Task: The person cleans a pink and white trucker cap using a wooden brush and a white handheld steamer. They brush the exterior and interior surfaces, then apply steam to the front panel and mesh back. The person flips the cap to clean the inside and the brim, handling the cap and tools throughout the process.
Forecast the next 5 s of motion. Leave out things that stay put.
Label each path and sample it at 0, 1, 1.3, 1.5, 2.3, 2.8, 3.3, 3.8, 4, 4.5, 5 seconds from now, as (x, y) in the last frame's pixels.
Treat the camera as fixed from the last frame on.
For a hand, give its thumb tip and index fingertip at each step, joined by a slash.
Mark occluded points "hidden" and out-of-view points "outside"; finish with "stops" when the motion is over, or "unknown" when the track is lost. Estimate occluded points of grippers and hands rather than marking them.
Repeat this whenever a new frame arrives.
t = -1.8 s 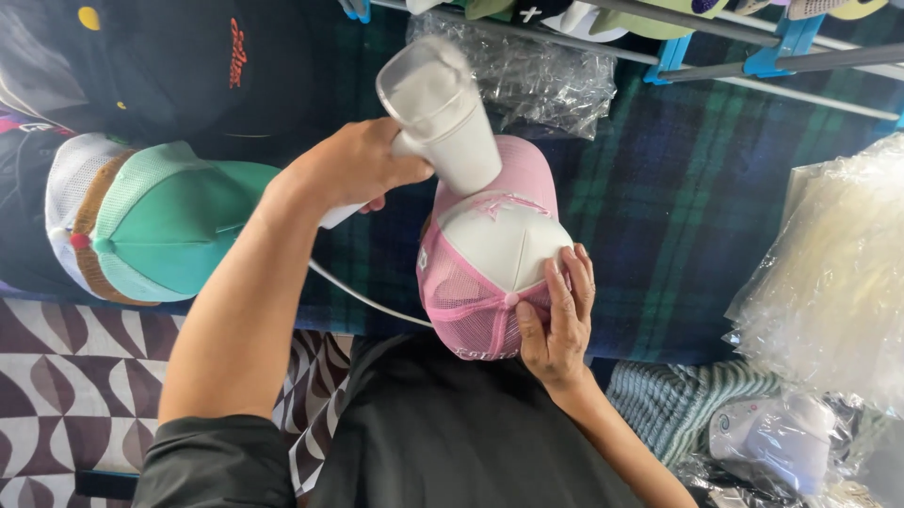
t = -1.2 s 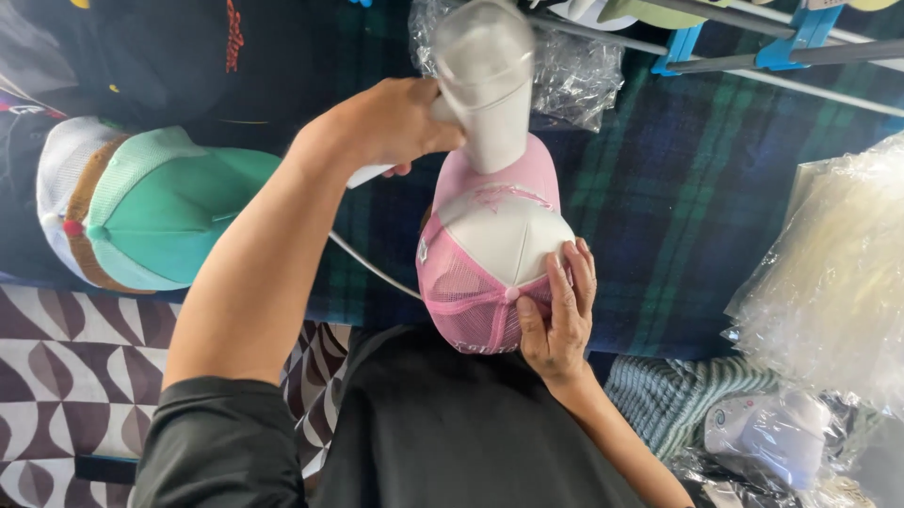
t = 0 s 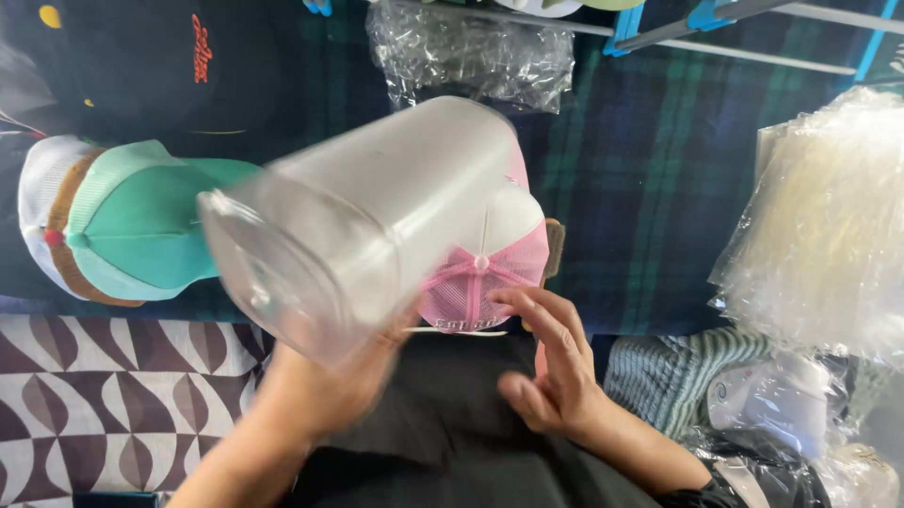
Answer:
pink and white trucker cap: (487, 254) (472, 221) (473, 219) (477, 219) (471, 222) (473, 231) (476, 214) (477, 215) (472, 220) (478, 244) (472, 238)
white handheld steamer: (370, 219) (457, 71) (568, 92) (607, 158) (583, 102) (562, 105) (599, 136) (588, 125) (621, 166) (365, 137) (602, 139)
left hand: (395, 329)/(410, 306) (485, 291)/(477, 250) (484, 289)/(470, 250) (478, 297)/(460, 254) (475, 313)/(417, 252) (475, 314)/(418, 251) (474, 315)/(420, 252) (477, 316)/(423, 255) (477, 314)/(422, 255) (479, 314)/(421, 259) (471, 311)/(416, 255)
right hand: (511, 373)/(525, 297) (502, 134)/(496, 92) (593, 152)/(588, 139) (620, 211)/(613, 201) (614, 186)/(601, 152) (594, 203)/(585, 166) (637, 177)/(619, 165) (620, 173)/(608, 177) (659, 228)/(646, 207) (454, 165)/(450, 121) (623, 182)/(628, 144)

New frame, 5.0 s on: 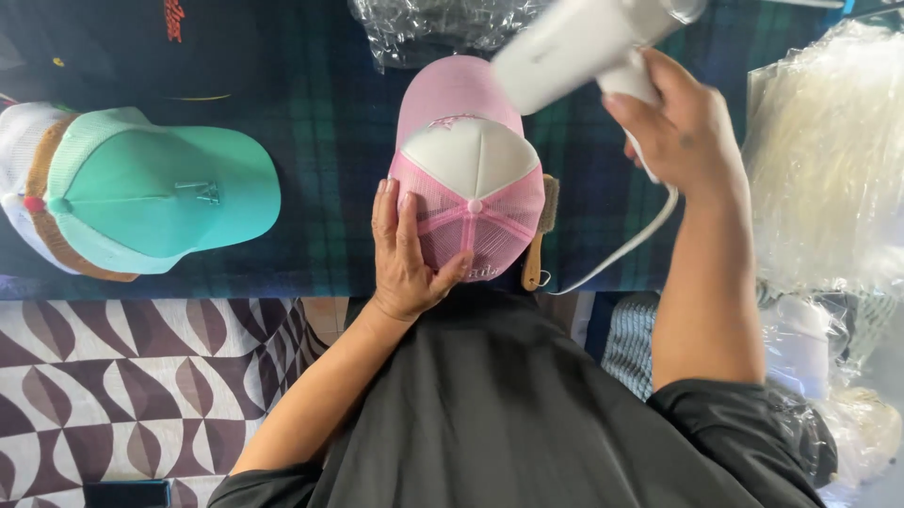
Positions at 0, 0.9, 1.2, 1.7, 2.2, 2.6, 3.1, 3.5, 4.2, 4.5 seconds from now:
white handheld steamer: (590, 40) (615, 248) (613, 167) (638, 161) (620, 167) (629, 162) stops
wooden brush: (542, 226) (542, 226) (542, 226) (542, 226) (542, 226) (545, 240) (545, 244) (585, 220) (573, 154) (589, 144)
left hand: (468, 253)/(408, 195) (403, 218)/(386, 165) (402, 218)/(386, 166) (400, 218)/(384, 168) (396, 229)/(379, 184) (393, 235)/(374, 194) (380, 158)/(385, 161) (402, 96)/(398, 90) (404, 106)/(396, 100) (404, 107)/(398, 102)
right hand: (615, 100)/(618, 65) (613, 289)/(611, 272) (612, 217)/(610, 200) (626, 208)/(658, 188) (581, 220)/(610, 203) (537, 261)/(550, 244) (545, 258)/(549, 242) (564, 241)/(565, 220) (560, 196)/(558, 172) (570, 185)/(564, 171)

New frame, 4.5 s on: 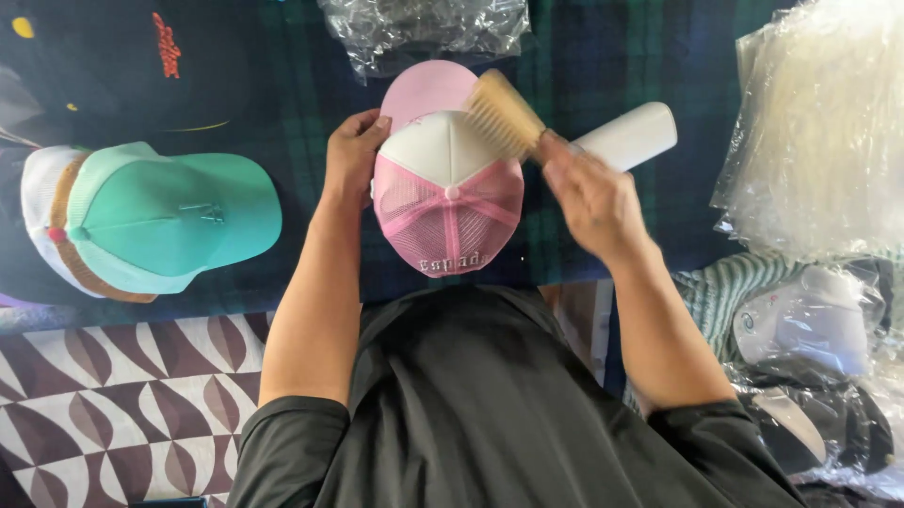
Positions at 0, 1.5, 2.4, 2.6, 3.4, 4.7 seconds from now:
pink and white trucker cap: (446, 169) (449, 172) (427, 172) (435, 173) (430, 171) (437, 183)
wooden brush: (511, 119) (602, 346) (292, 417) (266, 254) (236, 277) (306, 349)
left hand: (387, 118)/(383, 115) (390, 212)/(373, 171) (459, 259)/(432, 217) (360, 237)/(343, 208) (358, 256)/(353, 231) (399, 288)/(378, 258)
right hand: (541, 173)/(534, 159) (551, 263)/(559, 232) (502, 173)/(498, 149) (504, 170)/(499, 139) stops

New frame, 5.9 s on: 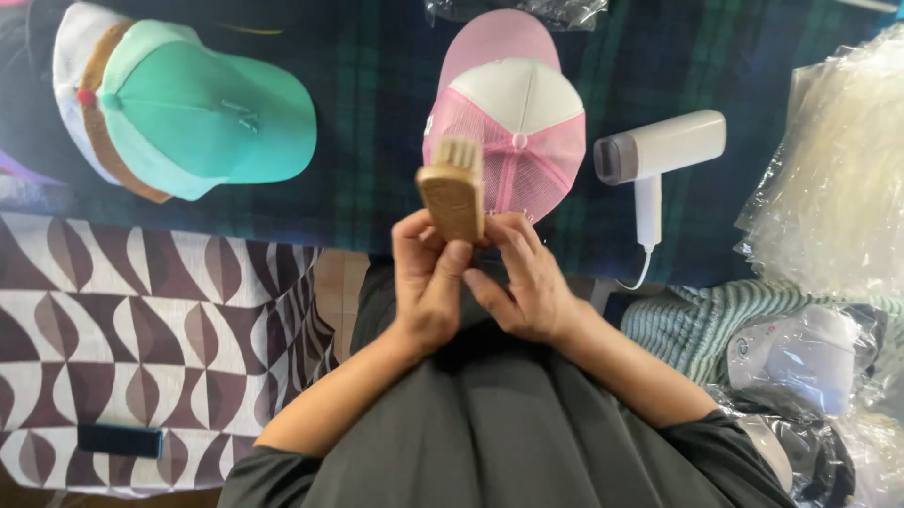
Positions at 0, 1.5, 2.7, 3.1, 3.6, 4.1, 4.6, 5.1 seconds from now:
pink and white trucker cap: (508, 120) (514, 120) (512, 86) (509, 76) (510, 73) (516, 71) stops
wooden brush: (453, 195) (576, 225) (469, 21) (444, 41) (542, 17) (515, 25) (555, 49) (596, 78)
left hand: (448, 239)/(426, 211) (485, 66)/(505, 53) (477, 139)/(463, 94) (480, 137)/(463, 84) (475, 136)/(463, 87) stops
right hand: (472, 259)/(485, 213) (574, 258)/(596, 231) (526, 24)/(506, 9) (500, 27)/(480, 23) (582, 49)/(578, 24) (563, 54)/(561, 27) (578, 93)/(583, 68) (611, 122)/(615, 97)

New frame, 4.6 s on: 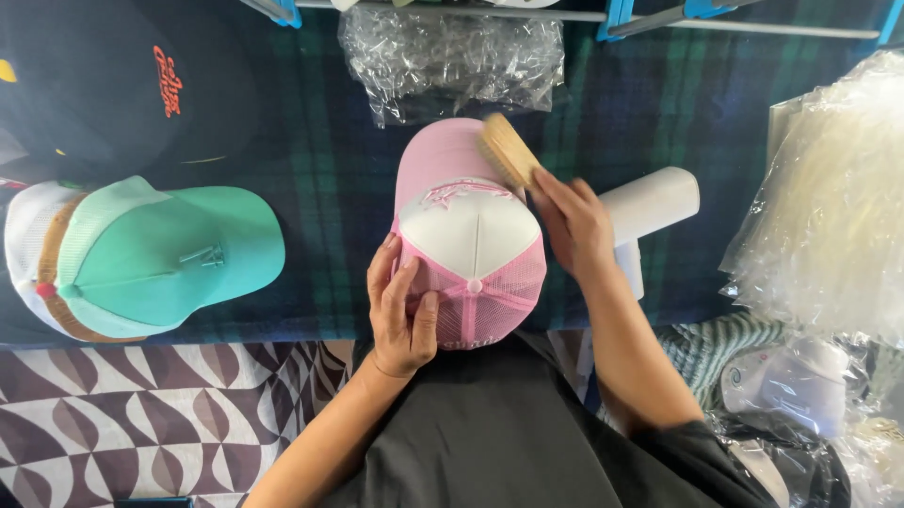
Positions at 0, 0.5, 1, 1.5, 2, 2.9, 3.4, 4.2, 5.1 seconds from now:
wooden brush: (511, 155) (555, 186) (544, 133) (501, 239) (502, 223) (592, 193) (565, 218) (559, 274) (564, 243)
left hand: (429, 294)/(414, 256) (430, 293)/(415, 255) (429, 294)/(415, 257) (433, 296)/(415, 257) (428, 297)/(414, 260) (426, 297)/(413, 259) (426, 296)/(414, 260) (403, 290)/(396, 243) (383, 259)/(397, 219)
right hand: (539, 196)/(541, 173) (574, 229)/(575, 206) (562, 165)/(561, 142) (557, 259)/(546, 238) (575, 240)/(550, 230) (626, 229)/(620, 208) (596, 247)/(589, 229) (564, 316)/(573, 297) (559, 240)/(531, 219)

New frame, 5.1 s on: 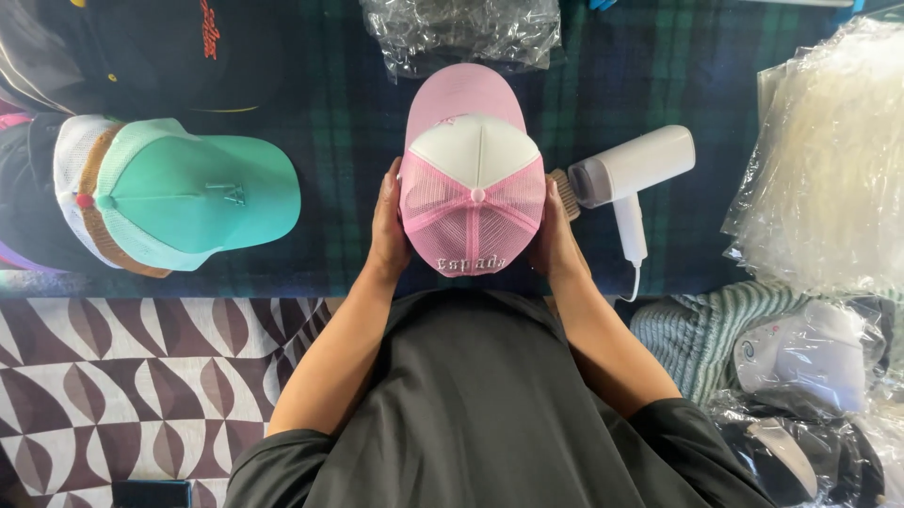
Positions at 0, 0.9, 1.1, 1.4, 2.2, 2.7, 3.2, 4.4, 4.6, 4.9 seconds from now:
pink and white trucker cap: (472, 171) (471, 80) (471, 81) (470, 77) (499, 194) (499, 261) (503, 226) (490, 239) (483, 223) (434, 219)
white cardboard cap insert: hidden hidden hidden hidden hidden (490, 236) (493, 223) (515, 267) (499, 274) (582, 339)
left hand: (390, 179)/(404, 155) (393, 82)/(410, 70) (381, 57)/(423, 61) (391, 54)/(398, 84) (398, 220)/(399, 188) (385, 308)/(373, 247) (423, 288)/(392, 235) (425, 282)/(393, 232) (424, 278)/(385, 224) (371, 265)/(323, 233)
right hand: (558, 187)/(532, 177) (560, 79)/(511, 82) (563, 81)/(513, 79) (559, 78)/(523, 71) (602, 219)/(587, 162) (581, 266)/(588, 279) (541, 256)/(538, 235) (491, 199)/(491, 198) (487, 220)/(485, 217) (607, 333)/(583, 319)

